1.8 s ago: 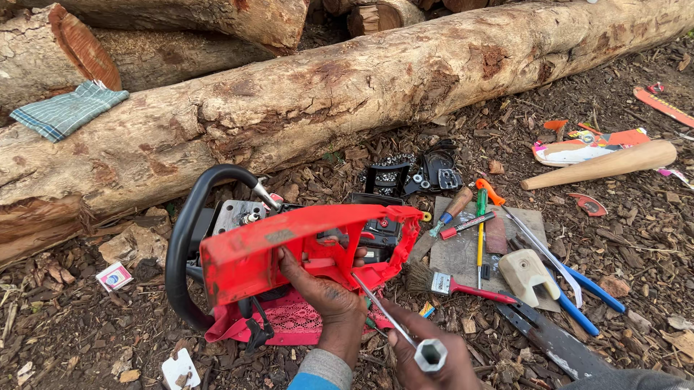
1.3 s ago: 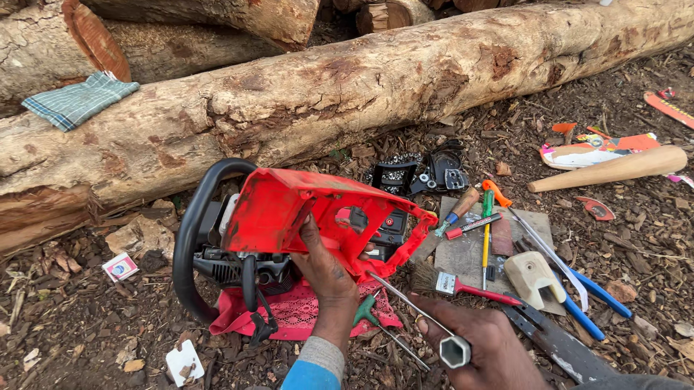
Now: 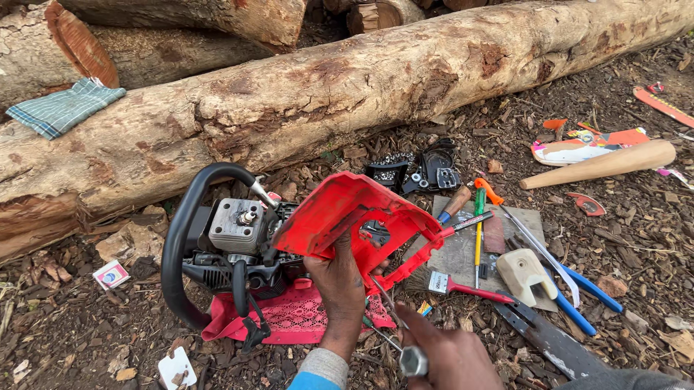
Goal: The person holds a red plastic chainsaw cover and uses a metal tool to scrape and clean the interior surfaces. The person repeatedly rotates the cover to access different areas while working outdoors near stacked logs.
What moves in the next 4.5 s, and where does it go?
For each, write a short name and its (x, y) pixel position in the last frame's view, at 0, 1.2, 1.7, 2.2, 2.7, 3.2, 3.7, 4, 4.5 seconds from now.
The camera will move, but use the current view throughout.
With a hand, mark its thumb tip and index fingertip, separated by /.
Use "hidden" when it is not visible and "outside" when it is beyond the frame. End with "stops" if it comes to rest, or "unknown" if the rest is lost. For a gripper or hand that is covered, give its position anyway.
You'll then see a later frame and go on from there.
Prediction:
left hand: (343, 224)/(346, 216) (343, 207)/(374, 228) (337, 215)/(387, 228) (319, 219)/(377, 221) (325, 223)/(391, 227) (311, 225)/(366, 217) (304, 222)/(352, 207) (302, 223)/(345, 201) (294, 225)/(342, 206)
right hand: (411, 351)/(399, 303) (427, 326)/(417, 301) (435, 323)/(420, 296) (435, 326)/(416, 299) (435, 342)/(413, 307) (407, 328)/(404, 304) (421, 319)/(413, 296) stops

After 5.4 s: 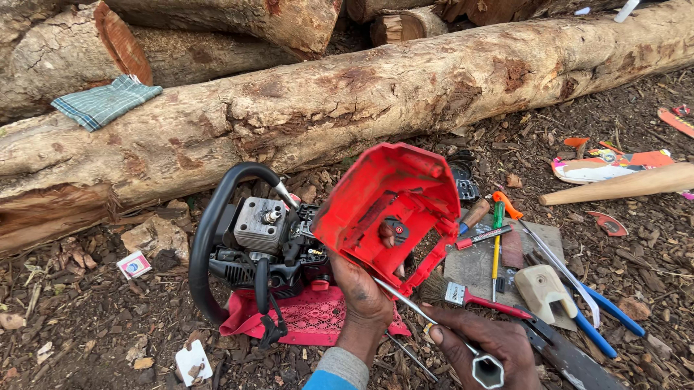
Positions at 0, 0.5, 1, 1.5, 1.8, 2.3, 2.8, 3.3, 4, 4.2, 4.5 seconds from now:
left hand: (320, 223)/(367, 179) (326, 231)/(370, 186) (328, 232)/(369, 208) (328, 230)/(374, 210) (326, 228)/(380, 216) (342, 226)/(387, 227) (327, 220)/(371, 224) (318, 232)/(363, 229) (397, 238)/(404, 244) (395, 235)/(403, 244) (388, 231)/(408, 248)
right hand: (435, 331)/(431, 309) (434, 331)/(430, 308) (433, 328)/(430, 308) (428, 332)/(425, 308) (428, 331)/(425, 307) (434, 325)/(431, 302) (443, 319)/(438, 296) (446, 318)/(439, 299) (445, 308)/(436, 296) (444, 316)/(433, 288) (449, 316)/(436, 287)

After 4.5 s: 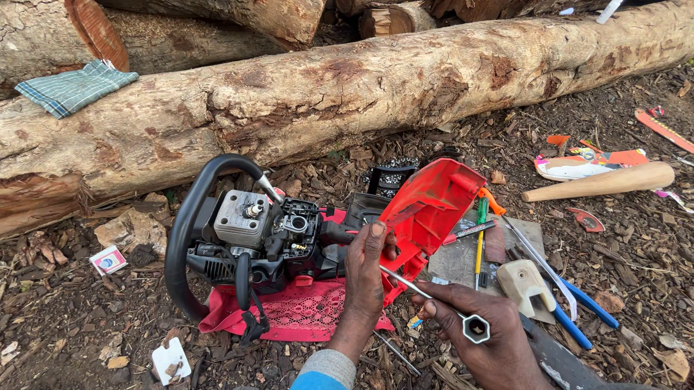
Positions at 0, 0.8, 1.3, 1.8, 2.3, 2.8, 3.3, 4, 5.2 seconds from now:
left hand: (373, 225)/(393, 243) (380, 226)/(394, 248) (420, 246)/(410, 261) (439, 275)/(405, 243) (427, 286)/(395, 241) (419, 262)/(382, 234) (404, 279)/(371, 252) (407, 217)/(421, 215) (368, 211)/(396, 231)
right hand: (432, 310)/(420, 281) (427, 313)/(414, 287) (434, 316)/(423, 295) (501, 284)/(496, 274) (474, 324)/(468, 305) (478, 311)/(473, 290) (473, 323)/(464, 306) (579, 320)/(578, 277) (452, 335)/(444, 315)

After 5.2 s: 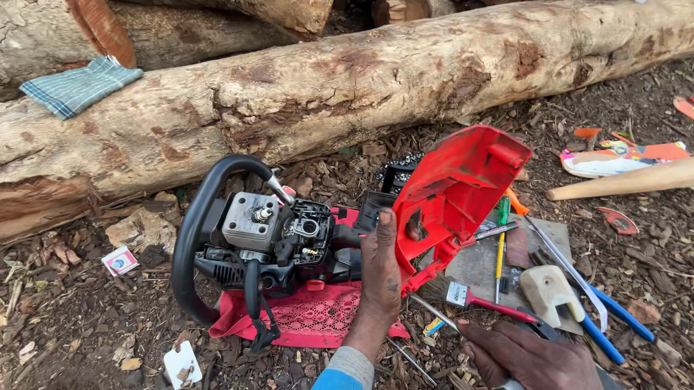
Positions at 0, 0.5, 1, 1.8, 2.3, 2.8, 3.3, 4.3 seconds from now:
left hand: (381, 214)/(411, 235) (358, 217)/(399, 219) (345, 222)/(387, 216) (358, 223)/(406, 229) (341, 225)/(385, 218) (346, 219)/(389, 217) (391, 220)/(426, 218) (374, 211)/(414, 209)
right hand: (470, 345)/(461, 324) (478, 339)/(479, 321) (477, 337)/(478, 319) (491, 338)/(488, 329) (471, 347)/(471, 326) (469, 344)/(473, 326) (471, 342)/(470, 319) (478, 349)/(480, 327)

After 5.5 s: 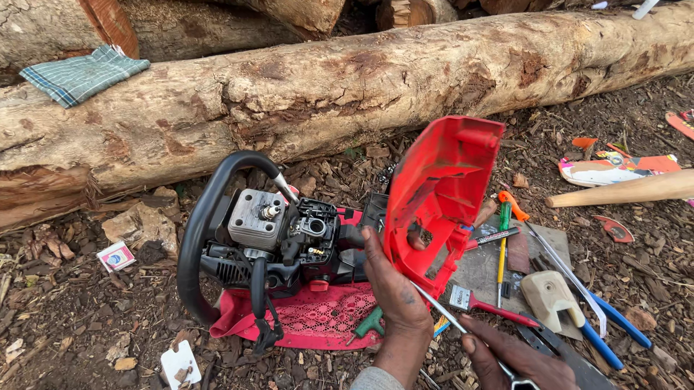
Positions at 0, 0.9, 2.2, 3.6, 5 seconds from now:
left hand: (363, 235)/(405, 233) (369, 238)/(408, 224) (361, 236)/(404, 218) (372, 241)/(411, 225) (389, 246)/(431, 237)
right hand: (472, 337)/(476, 320) (468, 335)/(477, 320) (479, 335)/(476, 323) (485, 335)/(467, 324) (459, 336)/(463, 310)

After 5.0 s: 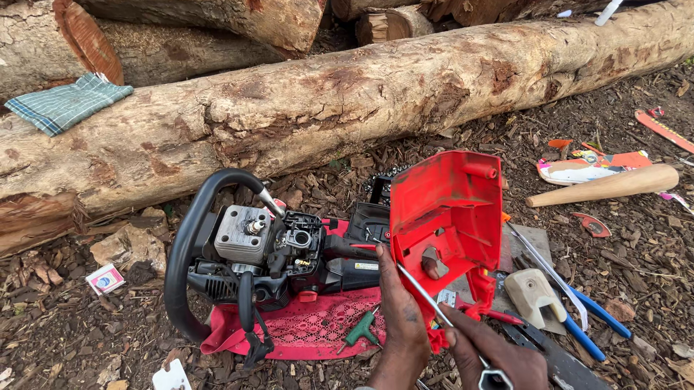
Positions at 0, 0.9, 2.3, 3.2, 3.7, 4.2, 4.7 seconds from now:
left hand: (376, 253)/(415, 243) (382, 256)/(422, 252) (361, 244)/(412, 239) (358, 252)/(402, 235) (350, 259)/(386, 235) (362, 261)/(391, 257) (353, 261)/(390, 253)
right hand: (448, 337)/(451, 312) (454, 328)/(455, 314) (436, 343)/(434, 317) (442, 338)/(436, 320) (445, 345)/(436, 337) (447, 345)/(437, 331) (448, 362)/(432, 322)

